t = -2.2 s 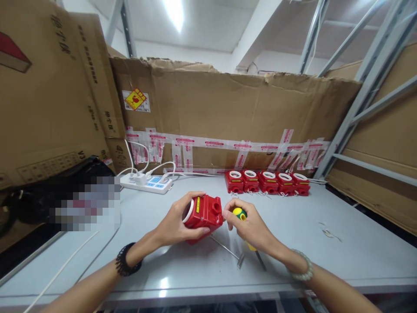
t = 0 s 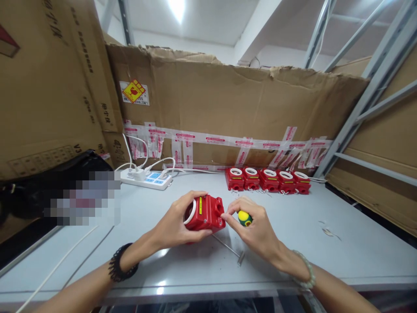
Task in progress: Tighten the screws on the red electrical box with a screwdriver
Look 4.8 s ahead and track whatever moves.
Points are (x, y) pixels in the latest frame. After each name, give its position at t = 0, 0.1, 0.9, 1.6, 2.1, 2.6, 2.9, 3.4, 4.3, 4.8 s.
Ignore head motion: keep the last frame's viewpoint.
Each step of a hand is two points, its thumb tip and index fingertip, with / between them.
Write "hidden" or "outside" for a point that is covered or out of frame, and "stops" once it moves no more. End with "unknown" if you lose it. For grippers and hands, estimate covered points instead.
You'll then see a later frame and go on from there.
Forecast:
red electrical box: (205, 214) (205, 214) (204, 213) (206, 217) (205, 214) (204, 214) (206, 215) (207, 214) (197, 204) (193, 212)
green and yellow screwdriver: (246, 220) (245, 223) (243, 233) (242, 228) (250, 220) (243, 226) (240, 225) (238, 225) (258, 209) (244, 208)
left hand: (210, 230)/(208, 195) (210, 230)/(209, 196) (210, 229)/(206, 194) (207, 231)/(212, 201) (209, 232)/(207, 195) (208, 229)/(208, 196) (207, 223)/(212, 201) (209, 222)/(210, 198) (199, 216)/(202, 187) (197, 223)/(205, 191)
right hand: (224, 216)/(228, 219) (224, 216)/(227, 221) (230, 223)/(218, 218) (224, 227)/(226, 230) (228, 217)/(232, 221) (225, 224)/(223, 225) (224, 220)/(224, 225) (225, 217)/(227, 226) (247, 203)/(241, 202) (239, 208)/(232, 204)

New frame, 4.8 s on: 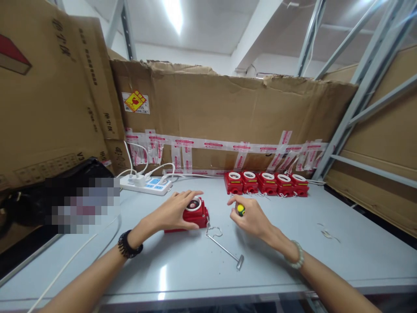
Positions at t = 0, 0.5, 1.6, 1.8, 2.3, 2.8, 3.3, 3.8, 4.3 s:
red electrical box: (192, 215) (193, 216) (196, 215) (195, 214) (198, 217) (200, 214) (199, 209) stops
green and yellow screwdriver: (241, 210) (229, 222) (228, 220) (227, 219) (234, 214) (249, 201) (244, 199) (245, 200) (241, 200)
right hand: (236, 210)/(229, 207) (222, 223)/(217, 217) (224, 224)/(224, 219) (224, 224)/(225, 220) (237, 221)/(236, 215) (248, 183)/(254, 187) (247, 183)/(254, 187) (250, 184)/(256, 188) (247, 189)/(250, 189)

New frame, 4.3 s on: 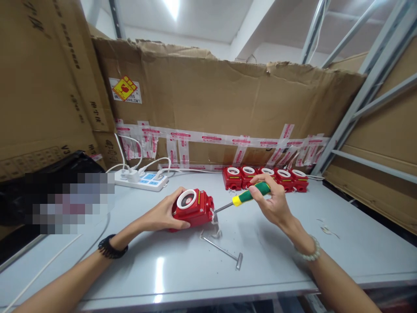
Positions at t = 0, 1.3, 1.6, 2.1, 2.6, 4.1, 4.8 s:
green and yellow screwdriver: (242, 198) (236, 205) (237, 207) (236, 211) (236, 214) (248, 237) (258, 230)
white string: (216, 230) (216, 230) (216, 230) (216, 230) (216, 230) (214, 237) (225, 247)
left hand: (190, 224)/(194, 198) (181, 221)/(187, 196) stops
right hand: (249, 187)/(252, 186) (241, 208)/(243, 203) (240, 204)/(239, 206) (237, 205)/(245, 221) (235, 211)/(238, 222) (252, 248)/(251, 240) (261, 243)/(261, 236)

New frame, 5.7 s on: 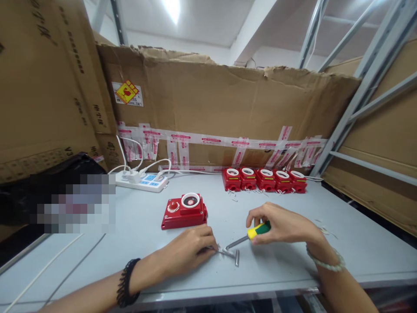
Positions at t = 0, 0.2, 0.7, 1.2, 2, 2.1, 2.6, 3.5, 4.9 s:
red electrical box: (184, 212) (184, 212) (184, 212) (184, 212) (198, 218) (199, 219) stops
green and yellow screwdriver: (252, 234) (265, 221) (250, 210) (246, 213) (242, 191) (245, 185) (255, 199) (224, 198) (220, 198)
metal T-handle wrench: (224, 253) (222, 259) (225, 271) (230, 271) (213, 268) stops
white string: (221, 250) (222, 241) (220, 249) (229, 268) (212, 264) stops
left hand: (214, 252)/(219, 255) (205, 261)/(212, 264) (219, 279)/(225, 238) (233, 280)/(245, 264) (200, 230)/(202, 196) (199, 229)/(204, 201) (203, 230)/(204, 202) stops
right hand: (254, 245)/(251, 230) (266, 229)/(260, 216) (250, 218)/(249, 211) (245, 219)/(245, 213) (249, 199)/(244, 189) (252, 195)/(248, 182) (251, 185)/(260, 190) (220, 182)/(227, 188) (211, 190)/(226, 190)

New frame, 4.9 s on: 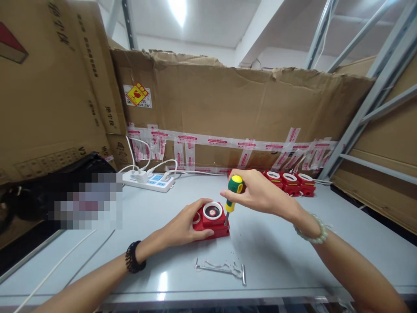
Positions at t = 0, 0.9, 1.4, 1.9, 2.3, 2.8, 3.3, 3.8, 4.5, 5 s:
green and yellow screwdriver: (231, 200) (232, 203) (230, 201) (232, 201) (232, 201) (234, 201) (234, 201) (234, 201) (236, 200) (239, 205)
right hand: (222, 192)/(237, 192) (225, 188)/(235, 190) (225, 191)/(232, 189) (230, 196)/(231, 192) (226, 186)/(234, 189) (232, 192)/(233, 189) (233, 196)/(228, 188) (234, 197)/(232, 191) (231, 189)/(232, 180) (233, 199)/(234, 187)

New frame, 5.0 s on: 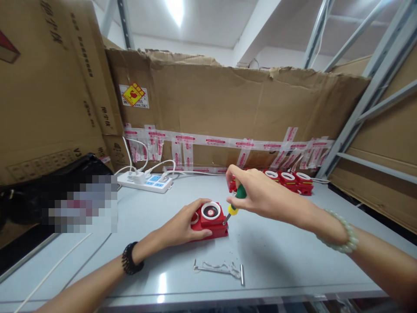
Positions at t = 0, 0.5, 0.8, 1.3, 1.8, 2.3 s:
green and yellow screwdriver: (235, 205) (236, 204) (234, 199) (233, 200) (238, 215) (235, 226)
white string: (219, 266) (219, 266) (219, 266) (219, 266) (219, 266) (229, 267)
left hand: (210, 233)/(213, 204) (210, 233)/(213, 203) (211, 233)/(213, 205) (210, 233)/(214, 203) (210, 229)/(214, 203) (225, 264)/(220, 258)
right hand: (230, 200)/(231, 187) (233, 201)/(238, 194) (227, 201)/(233, 190) (239, 199)/(233, 187) (245, 215)/(237, 203) (244, 225)/(237, 212)

